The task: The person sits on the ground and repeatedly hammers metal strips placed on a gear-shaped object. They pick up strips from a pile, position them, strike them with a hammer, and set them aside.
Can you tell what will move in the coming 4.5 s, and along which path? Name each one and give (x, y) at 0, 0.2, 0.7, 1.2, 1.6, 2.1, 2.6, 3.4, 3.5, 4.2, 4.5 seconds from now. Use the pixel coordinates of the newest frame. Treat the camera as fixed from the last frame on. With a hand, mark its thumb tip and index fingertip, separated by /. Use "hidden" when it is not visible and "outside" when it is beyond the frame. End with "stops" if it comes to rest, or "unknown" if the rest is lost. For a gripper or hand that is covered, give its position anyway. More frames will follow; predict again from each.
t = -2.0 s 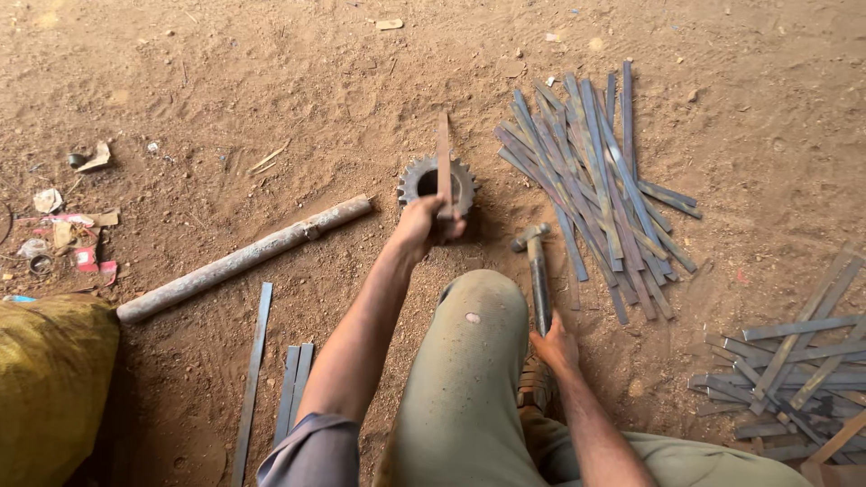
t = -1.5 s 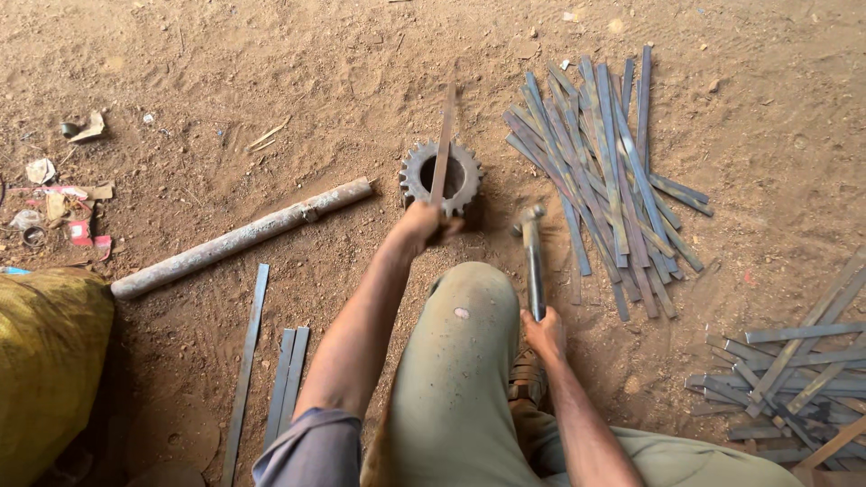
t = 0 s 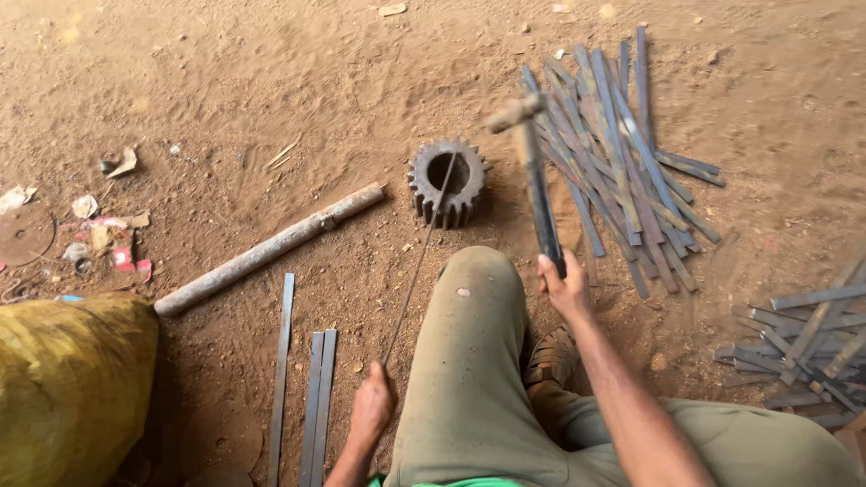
ball-peen hammer: (537, 187) (551, 236) (557, 268) (544, 226) (538, 211) (552, 234) (552, 268) (548, 274) stops
rusty brown metal strip: (418, 264) (416, 239) (588, 117) hidden hidden hidden hidden hidden hidden hidden hidden
blue-grey metal strip: (311, 410) (311, 410) (311, 410) (299, 426) (304, 439) (318, 425) (311, 413) (431, 224) (432, 202) (461, 138) (454, 150)
left hand: (384, 368)/(387, 386) (382, 326)/(377, 337) (489, 212)/(481, 209) (323, 456)/(293, 468) (330, 462)/(302, 469) (339, 472)/(319, 474) (335, 425)/(326, 433) (415, 301)/(418, 317) (421, 282)/(427, 295) (453, 147)/(471, 166) (454, 169)/(467, 175)
right hand: (539, 260)/(543, 261) (544, 286)/(559, 291) (549, 313)/(567, 310) (546, 311)/(561, 297) (537, 304)/(551, 293) (544, 310)/(561, 299) (538, 314)/(560, 308) (540, 317)/(559, 310) (540, 318)/(560, 310) (538, 321)/(557, 317) (537, 317)/(558, 320)

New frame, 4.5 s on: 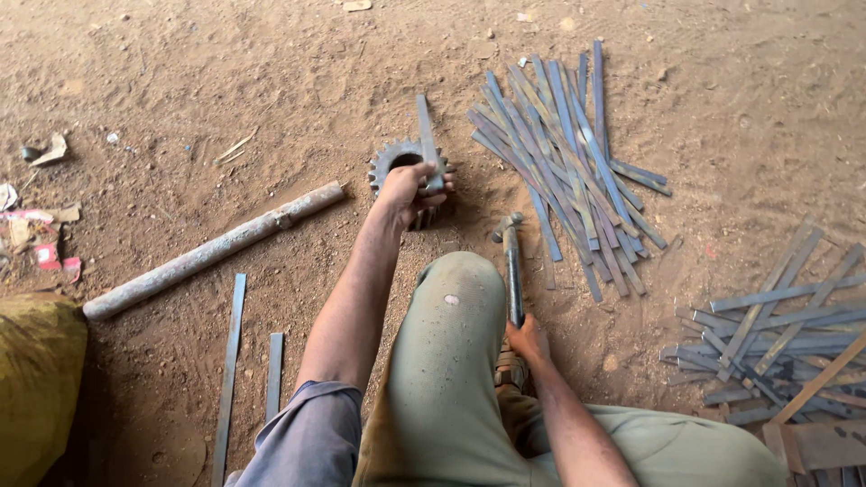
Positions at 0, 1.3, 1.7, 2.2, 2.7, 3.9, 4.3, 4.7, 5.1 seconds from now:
ball-peen hammer: (513, 273) (484, 250) (516, 286) (503, 254) (590, 291) (520, 142) (458, 185) (517, 258) (526, 267)
blue-grey metal strip: (429, 145) (415, 142) (429, 160) (419, 151) (425, 142) (399, 237) (395, 257) (401, 228) (450, 149)
left hand: (425, 164)/(438, 172) (411, 233)/(415, 250) (430, 167)/(458, 183) (432, 196)/(442, 196) (414, 250)/(411, 254) (366, 338)/(374, 368) (361, 360)/(374, 394) (384, 322)/(372, 326) (433, 176)/(448, 188)
right hand: (502, 316)/(521, 319) (495, 331)/(512, 305) (512, 317)/(511, 321) (492, 302)/(497, 305) (513, 255)/(530, 241) (511, 228)/(520, 223) (472, 246)/(483, 240) (503, 300)/(508, 306) (516, 300)/(520, 306)

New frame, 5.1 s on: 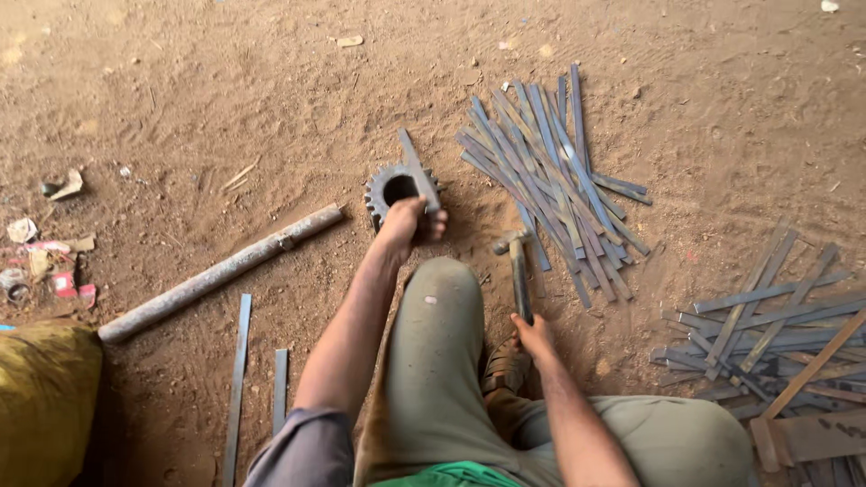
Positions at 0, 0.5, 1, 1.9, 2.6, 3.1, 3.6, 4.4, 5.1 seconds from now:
ball-peen hammer: (520, 279) (526, 293) (526, 204) (527, 152) (523, 140) (483, 213) (534, 290) (516, 282) (514, 285)
blue-grey metal strip: (419, 172) (418, 167) (410, 212) (411, 211) (403, 249) (390, 272) (397, 101) (398, 208) (421, 175)
left hand: (421, 197)/(435, 208) (414, 187)/(429, 196) (401, 248)/(404, 264) (396, 298)/(402, 320) (387, 342)/(394, 359) (380, 371)/(385, 386) (391, 231)/(397, 229) (401, 263)/(401, 271) (431, 194)/(445, 209)
right hand: (512, 311)/(517, 318) (510, 313)/(515, 319) (507, 267)/(524, 252) (488, 223)/(498, 216) (510, 231)/(513, 221) (479, 278)/(484, 276) (520, 318)/(525, 324) (503, 312)/(506, 321) (503, 313)/(506, 320)

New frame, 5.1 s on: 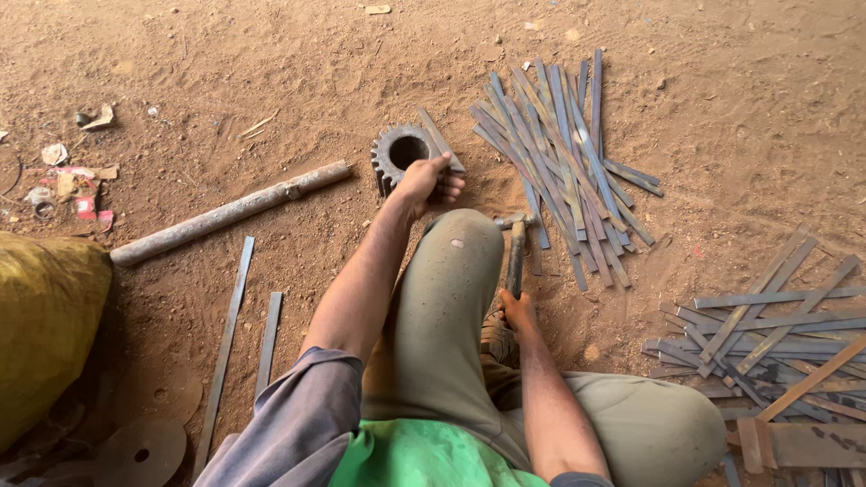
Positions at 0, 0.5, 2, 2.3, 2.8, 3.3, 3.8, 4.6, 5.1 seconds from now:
ball-peen hammer: (516, 264) (518, 258) (525, 248) (510, 237) (518, 287) (508, 265) (508, 259) (505, 192) (458, 167)
blue-grey metal strip: (440, 141) (479, 106) (551, 151) stops
blue-grey metal strip: (265, 358) (265, 358) (269, 379) (254, 382) (274, 317) (395, 181) (391, 97) (400, 103) (406, 111)
left hand: (446, 154)/(458, 171) (497, 169)/(499, 168) (282, 434)/(273, 429) (261, 438)/(254, 436) (286, 374)/(277, 376) (389, 257)/(388, 265) (401, 140)/(417, 141) (385, 206)/(390, 218) (385, 215)/(387, 224)
right hand: (501, 289)/(503, 296) (501, 284)/(505, 293) (510, 257)/(532, 241) (513, 264)/(530, 239) (502, 298)/(517, 279) (500, 300)/(517, 282) (507, 304)/(520, 296) (496, 249)/(503, 252) (463, 212)/(474, 208)

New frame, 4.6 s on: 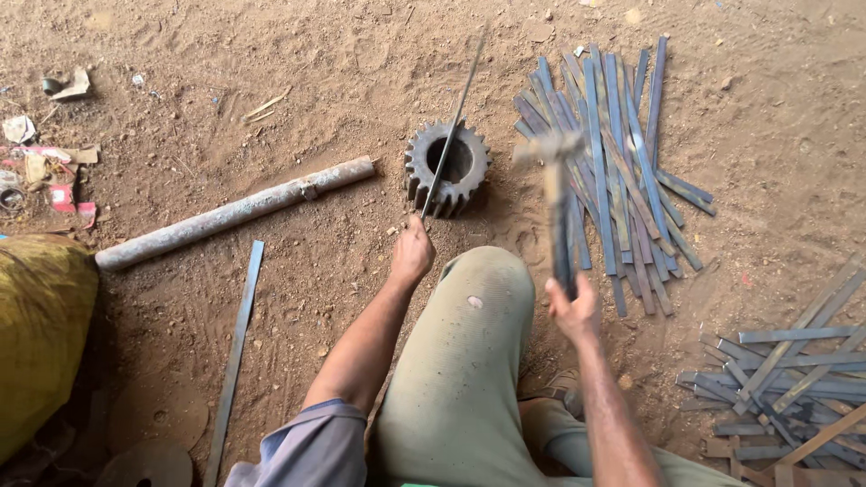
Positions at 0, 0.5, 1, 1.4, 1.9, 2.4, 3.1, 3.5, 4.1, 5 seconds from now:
ball-peen hammer: (559, 216) (515, 196) (779, 149) (505, 192) (778, 142) (554, 198) (568, 275) (561, 273) (558, 271) (559, 280)
blue-grey metal strip: (453, 124) (456, 132) (440, 175) (433, 212) (425, 232) (405, 239) (464, 44) (439, 162) (471, 121) (621, 167)
left hand: (416, 224)/(420, 235) (416, 233)/(417, 242) (403, 280)/(397, 279) (411, 302)/(400, 303) (380, 336)/(387, 367) (380, 352)/(376, 360) (437, 132)/(477, 145) (439, 220)/(448, 230) (475, 135)/(497, 147) (573, 194)/(560, 189)
right hand: (548, 283)/(554, 284) (521, 251)/(530, 243) (629, 195)/(647, 174) (523, 260)/(535, 252) (607, 197)/(621, 191) (533, 272)/(551, 266) (546, 307)/(549, 318) (541, 314)/(546, 320) (538, 316)/(545, 320) (537, 322)/(544, 330)

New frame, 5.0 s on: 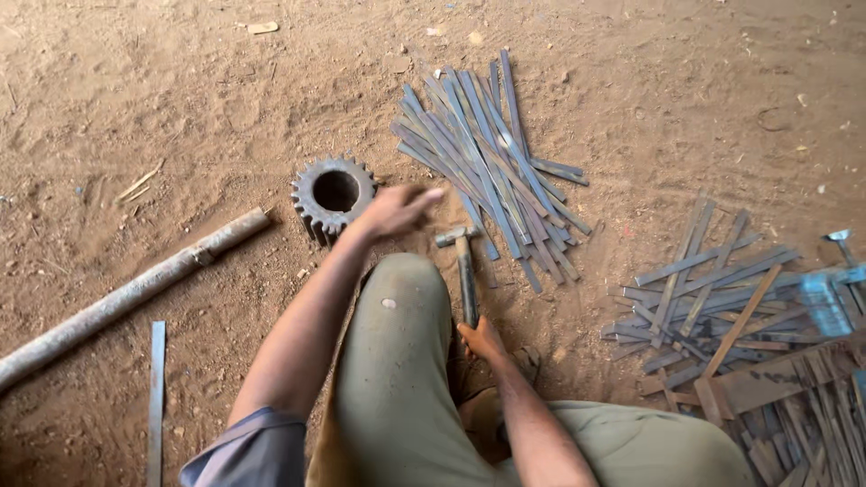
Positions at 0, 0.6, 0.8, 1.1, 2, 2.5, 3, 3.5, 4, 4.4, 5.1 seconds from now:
ball-peen hammer: (465, 279) hidden hidden hidden (456, 244) (455, 261) (455, 265) (455, 265) (455, 261) (459, 258) (368, 210)
long blue-grey metal strip: (156, 419) (128, 469) (155, 481) (144, 480) (287, 245) (351, 166) (338, 178) (314, 147) (317, 141) (310, 170) (310, 171)
left hand: (439, 194)/(432, 193) outside outside outside (315, 298)/(322, 301) (328, 229)/(307, 237) (347, 279)/(358, 291) (325, 173)/(362, 192) (346, 165)/(379, 175) (341, 215)/(353, 218) (338, 277)/(346, 288)
right hand: (456, 323)/(465, 329) (443, 319)/(454, 320) (435, 309)/(445, 309) (433, 311)/(440, 311) (450, 329)/(451, 314) (447, 335)/(451, 321) (450, 336)/(462, 324) (450, 332)/(464, 324) (448, 340)/(462, 324) (457, 321)/(462, 317) (406, 258)/(411, 238)

